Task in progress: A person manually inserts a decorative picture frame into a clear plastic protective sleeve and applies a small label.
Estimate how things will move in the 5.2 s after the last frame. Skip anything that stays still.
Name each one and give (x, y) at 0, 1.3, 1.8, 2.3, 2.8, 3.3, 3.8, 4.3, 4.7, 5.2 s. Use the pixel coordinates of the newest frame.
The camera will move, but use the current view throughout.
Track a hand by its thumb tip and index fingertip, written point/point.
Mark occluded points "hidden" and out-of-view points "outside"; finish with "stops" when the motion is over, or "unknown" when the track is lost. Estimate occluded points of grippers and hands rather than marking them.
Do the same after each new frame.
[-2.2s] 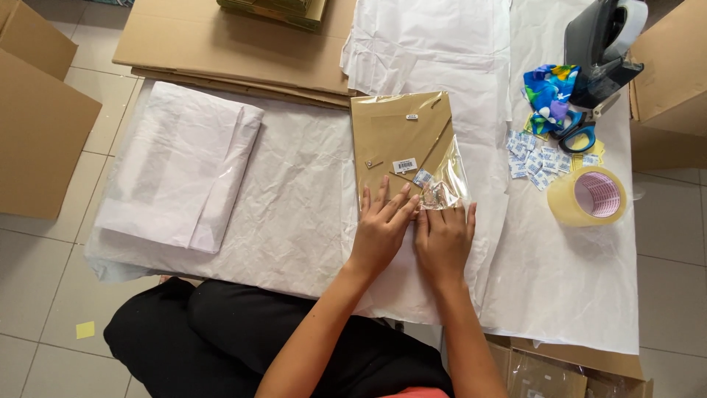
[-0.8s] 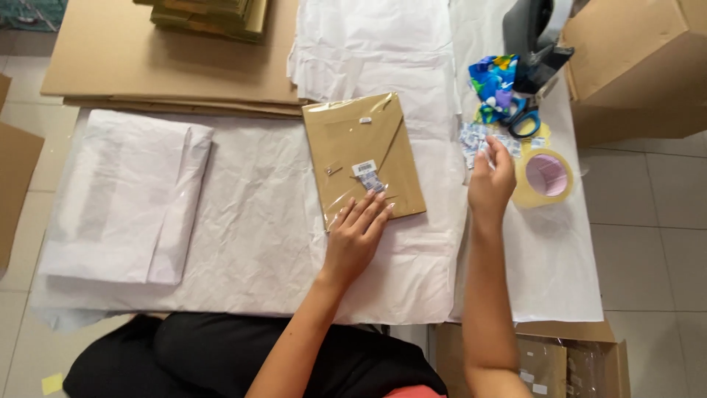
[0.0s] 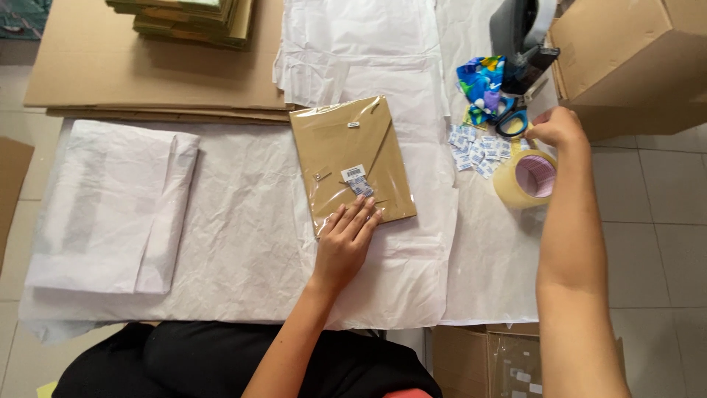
small yellow label: (530, 137) (389, 235) (368, 237) (361, 234) (354, 231) (349, 228) (351, 228) (351, 221) (342, 222) (339, 206)
left hand: (371, 224)/(381, 213) (353, 223)/(356, 212) (352, 224)/(355, 214) (352, 226)/(355, 214) (352, 227)/(356, 214) (438, 220)/(406, 189) (446, 222)/(411, 187) (449, 219)/(411, 188) (446, 219)/(411, 187) (443, 222)/(410, 187)
right hand: (526, 135)/(536, 127) (393, 239)/(389, 246) (374, 245)/(368, 244) (357, 240)/(351, 225) (352, 237)/(348, 211) (346, 248)/(349, 215) (346, 250)/(344, 210) (346, 233)/(340, 206) (342, 241)/(343, 211) (332, 247)/(339, 209)

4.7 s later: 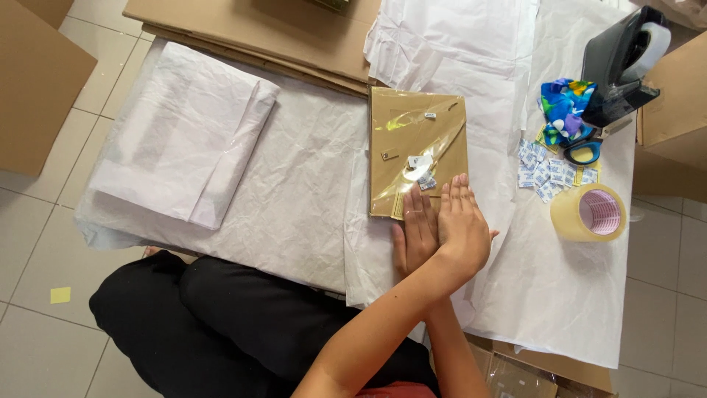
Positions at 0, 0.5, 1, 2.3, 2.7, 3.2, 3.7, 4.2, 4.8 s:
picture frame in clear plastic sleeve: (418, 153) (418, 151) (421, 154) (464, 175) (452, 216) (484, 213) (495, 220) (490, 229) (484, 236)
small yellow label: (400, 205) (401, 189) (401, 167) hidden hidden hidden hidden hidden hidden
left hand: (496, 229)/(467, 190) (491, 232)/(467, 189) (477, 222)/(470, 189) (388, 195)/(392, 179) (383, 212)/(383, 194) (441, 216)/(454, 190) (547, 223)/(566, 203) (591, 246)/(587, 237) (595, 252)/(592, 246)
right hand: (394, 223)/(404, 194) (383, 226)/(400, 192) (384, 227)/(404, 191) (564, 203)/(534, 197) (528, 229)/(541, 207) (559, 211)/(570, 199) (579, 224)/(585, 221) (574, 242)/(579, 239) (585, 247)/(575, 250)

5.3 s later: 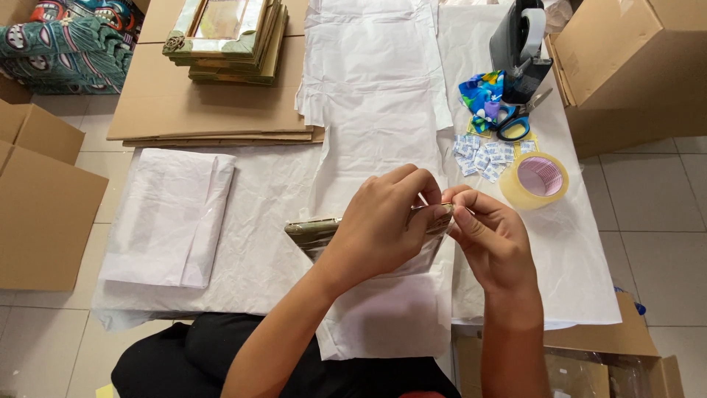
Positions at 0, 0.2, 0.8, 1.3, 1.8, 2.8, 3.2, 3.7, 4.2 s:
picture frame in clear plastic sleeve: (373, 234) (372, 236) (365, 224) (346, 194) (340, 201) (354, 194) (360, 186) (352, 192) (324, 205)
piece of clear tape: hidden hidden hidden hidden hidden (545, 58) (544, 79) (543, 78) (483, 102)
left hand: (436, 211)/(433, 205) (437, 227)/(437, 205) (438, 226)/(437, 207) (411, 220)/(410, 195) (408, 236)/(410, 216) (413, 224)/(412, 226) (418, 218)/(421, 218) (414, 230)/(417, 227) (390, 266)/(393, 277)
right hand: (459, 209)/(456, 218) (458, 206)/(452, 213) (455, 211)/(452, 214) (423, 204)/(436, 184) (409, 225)/(415, 215) (553, 46)/(563, 45) (554, 72)/(556, 74) (547, 75)/(544, 82) (485, 88)/(485, 95)

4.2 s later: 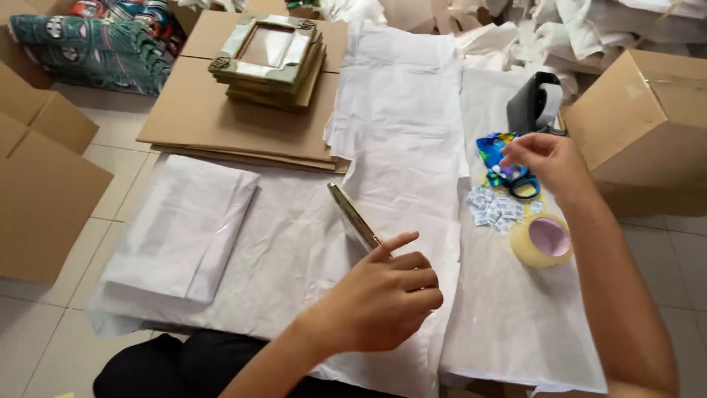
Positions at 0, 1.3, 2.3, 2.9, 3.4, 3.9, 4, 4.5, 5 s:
picture frame in clear plastic sleeve: (365, 232) (328, 240) (331, 238) (330, 239) (333, 240) (348, 239) (353, 239) (380, 239) (424, 221)
white tissue paper sheet: (392, 249) (392, 249) (392, 249) (392, 249) (392, 249) (392, 249) (392, 249) (392, 249) (375, 273)
piece of clear tape: (505, 158) (348, 233) (337, 217) (334, 224) (338, 224) (354, 214) hidden hidden hidden
left hand: (421, 299)/(423, 309) (383, 303)/(328, 212) (351, 270)/(316, 229) (352, 271)/(296, 240) (349, 273)/(303, 236) (369, 270)/(321, 233) (387, 271)/(331, 232) (334, 258)/(322, 228) (309, 259)/(317, 244)
right hand: (509, 146)/(507, 152) (380, 200)/(366, 205) (335, 217)/(348, 195) (329, 229)/(348, 203) (332, 224)/(355, 211) (353, 212)/(375, 238) (359, 212)/(386, 236) (402, 211)/(418, 225) (494, 217)/(491, 228)

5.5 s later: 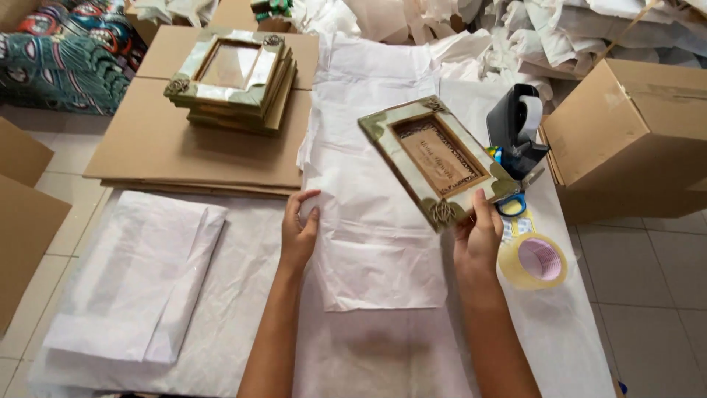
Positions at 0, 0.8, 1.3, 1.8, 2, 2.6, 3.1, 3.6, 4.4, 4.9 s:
picture frame in clear plastic sleeve: (437, 157) (446, 119) stops
bunch of clear plastic sleeves: hidden hidden hidden outside outside outside outside outside (447, 203) (379, 144)
left hand: (315, 211)/(317, 193) (310, 206)/(302, 179) (302, 209)/(293, 190) (306, 238)/(304, 222) (300, 252)/(296, 244) (308, 267)/(308, 260) (306, 272)/(306, 267) (311, 273)/(311, 253) (289, 281)/(292, 263) (282, 281)/(289, 265)
right hand: (479, 193)/(474, 207) (449, 136)/(452, 146) (626, 326)/(683, 322) outside outside outside outside outside (471, 250)/(448, 237) (373, 213)/(356, 187)

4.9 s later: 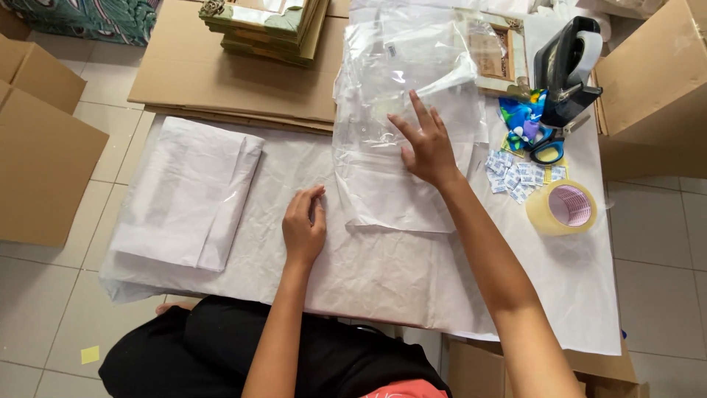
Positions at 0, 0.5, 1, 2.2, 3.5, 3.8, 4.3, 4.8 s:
bunch of clear plastic sleeves: (414, 77) (425, 63) stops
picture frame with green leaf corners: (260, 7) (260, 7) (260, 7) (254, 8) (304, 48) (344, 79) (357, 99) (378, 127)
left hand: (318, 204)/(324, 189) (332, 185)/(321, 161) (319, 39)/(309, 3) outside/(198, 7) (258, 53)/(268, 65) (278, 72)/(291, 65) (300, 91)/(309, 88) (327, 103)/(329, 99)
right hand: (405, 145)/(392, 117) (478, 228)/(488, 201) (477, 218)/(484, 189) (474, 202)/(478, 170) (479, 208)/(484, 180) (482, 213)/(486, 186) (482, 170)/(484, 148) (439, 158)/(440, 148)

